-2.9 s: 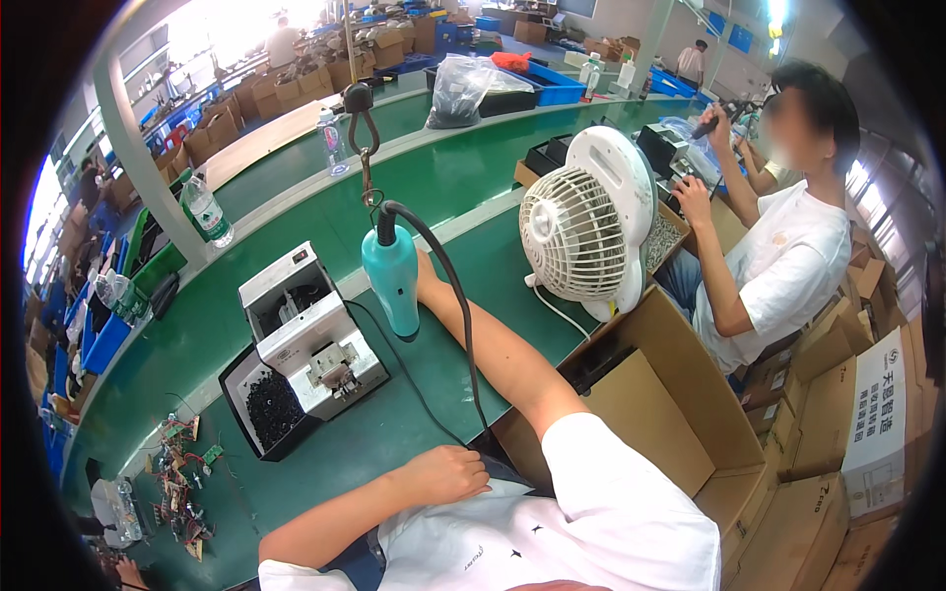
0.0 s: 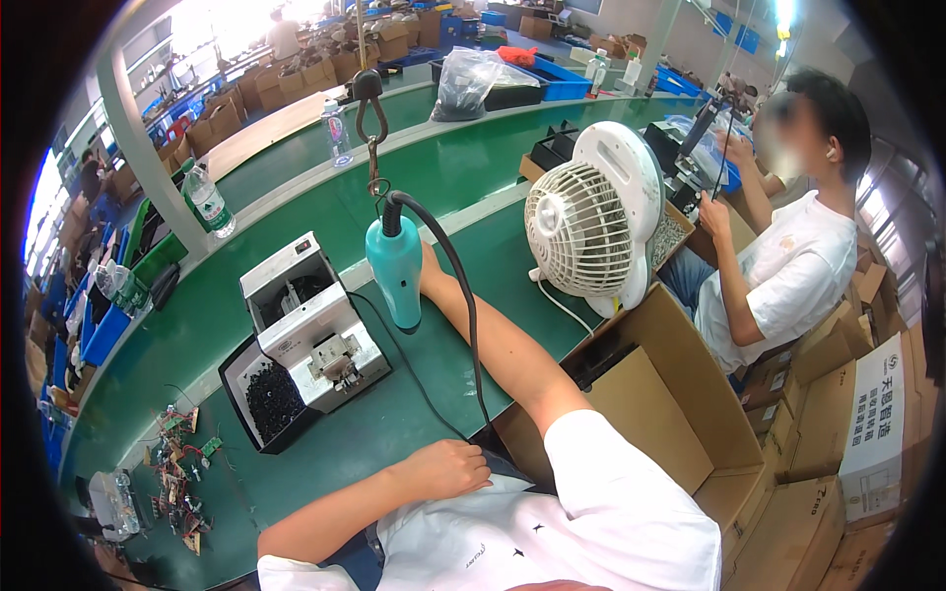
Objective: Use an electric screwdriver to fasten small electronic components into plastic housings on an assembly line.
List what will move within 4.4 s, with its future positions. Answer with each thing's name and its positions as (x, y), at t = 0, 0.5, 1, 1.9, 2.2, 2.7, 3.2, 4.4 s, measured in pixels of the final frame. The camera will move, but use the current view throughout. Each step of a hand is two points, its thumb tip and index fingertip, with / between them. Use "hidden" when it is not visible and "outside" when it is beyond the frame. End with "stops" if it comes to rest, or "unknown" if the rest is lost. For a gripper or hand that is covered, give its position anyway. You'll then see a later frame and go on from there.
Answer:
black housing with bracket: hidden hidden hidden (523, 152) (499, 169) (322, 195) (308, 305) (312, 387)
right hand: (385, 257)/(394, 263) (386, 257)/(394, 262) (385, 251)/(397, 262) (499, 145)/(510, 137) (495, 140)/(504, 148) (352, 162)/(332, 171) (286, 274)/(284, 280) (421, 239)/(370, 235)

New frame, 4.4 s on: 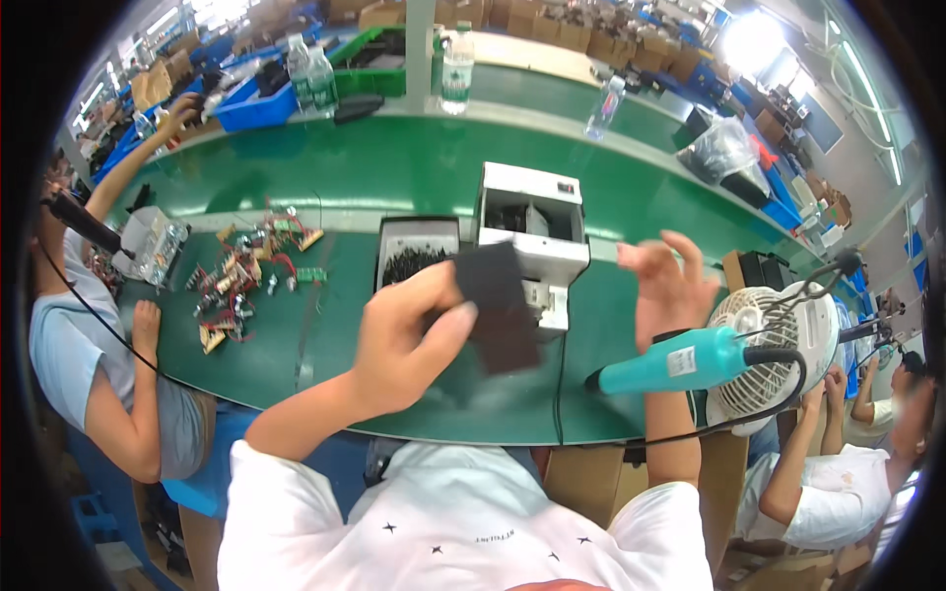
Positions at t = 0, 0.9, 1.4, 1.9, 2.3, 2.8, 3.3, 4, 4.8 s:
teal electric screwdriver: (674, 363) (652, 323) (634, 291) (611, 293) (571, 287) (688, 327) (646, 357) stops
black housing with bracket: (495, 307) (479, 349) (473, 362) (474, 363) (472, 362) (383, 274) (204, 196) stops
black housing with bracket: hidden hidden hidden hidden hidden hidden hidden (683, 158) (568, 157)

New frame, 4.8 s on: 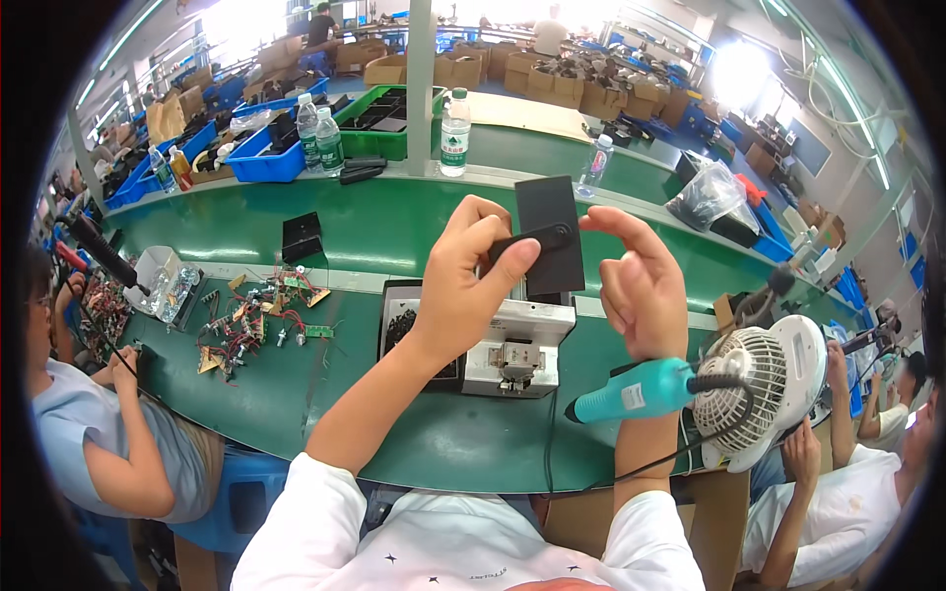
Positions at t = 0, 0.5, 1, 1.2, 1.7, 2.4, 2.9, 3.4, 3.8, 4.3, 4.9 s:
teal electric screwdriver: (633, 393) (633, 393) (633, 393) (633, 393) (633, 393) (633, 393) (626, 346) (575, 326) (573, 326) (576, 341) (579, 358)
black housing with bracket: (548, 236) (546, 249) (548, 255) (546, 256) (604, 244) (553, 257) (468, 431) (467, 419) stops
left hand: (541, 256)/(513, 263) (531, 266)/(498, 287) (532, 270)/(501, 292) (531, 271)/(501, 294) (547, 284)/(532, 262) (511, 268)/(515, 274) (455, 448)/(446, 450) (463, 427)/(455, 435) (463, 425)/(456, 433) (466, 426)/(459, 434) (478, 424)/(460, 400)
right hand: (608, 263)/(589, 231) (577, 310)/(572, 282) (577, 310)/(571, 287) (578, 315)/(571, 290) (605, 255)/(608, 226) (550, 311)/(556, 297) (658, 375)/(584, 315) (616, 348)/(555, 283) (639, 343)/(548, 289) (655, 399)/(530, 312) (587, 418)/(495, 346)

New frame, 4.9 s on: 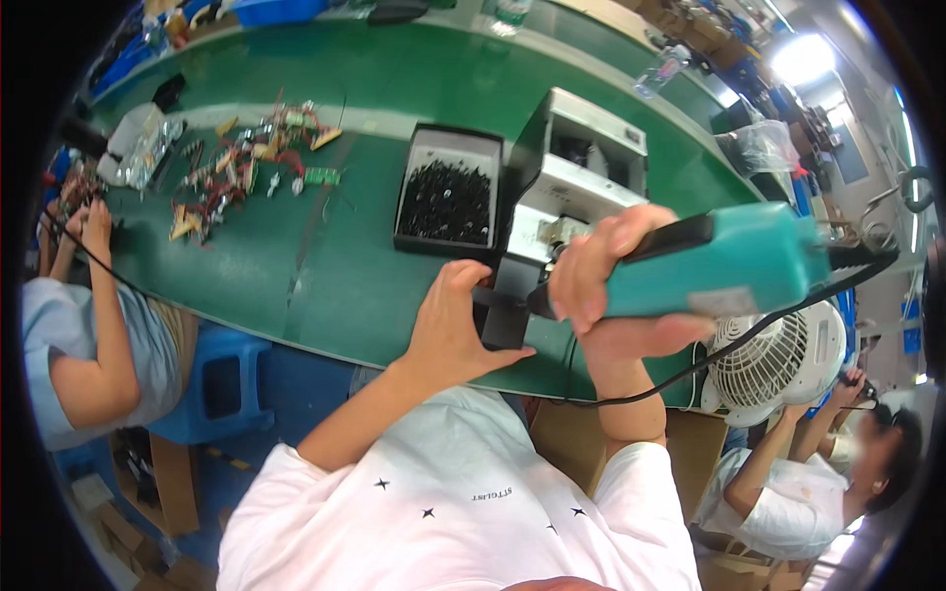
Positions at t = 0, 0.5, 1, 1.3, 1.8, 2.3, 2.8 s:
teal electric screwdriver: (695, 267) (722, 268) (674, 259) stops
black housing with bracket: (507, 303) (500, 60) stops
black housing with bracket: hidden hidden (750, 243) (744, 162) (680, 101) (661, 98) (663, 122)
left hand: (508, 310)/(494, 279) (403, 45)/(402, 37) (373, 181)/(386, 147) (411, 261)/(439, 245) (635, 105)/(653, 124) (592, 74)/(605, 101) (640, 155)/(629, 187)
right hand: (724, 347)/(607, 222) (755, 295)/(702, 232) (738, 216)/(743, 225) (735, 172)/(739, 172) (668, 160)/(681, 148) (691, 154)/(716, 123) (666, 159)/(670, 119)

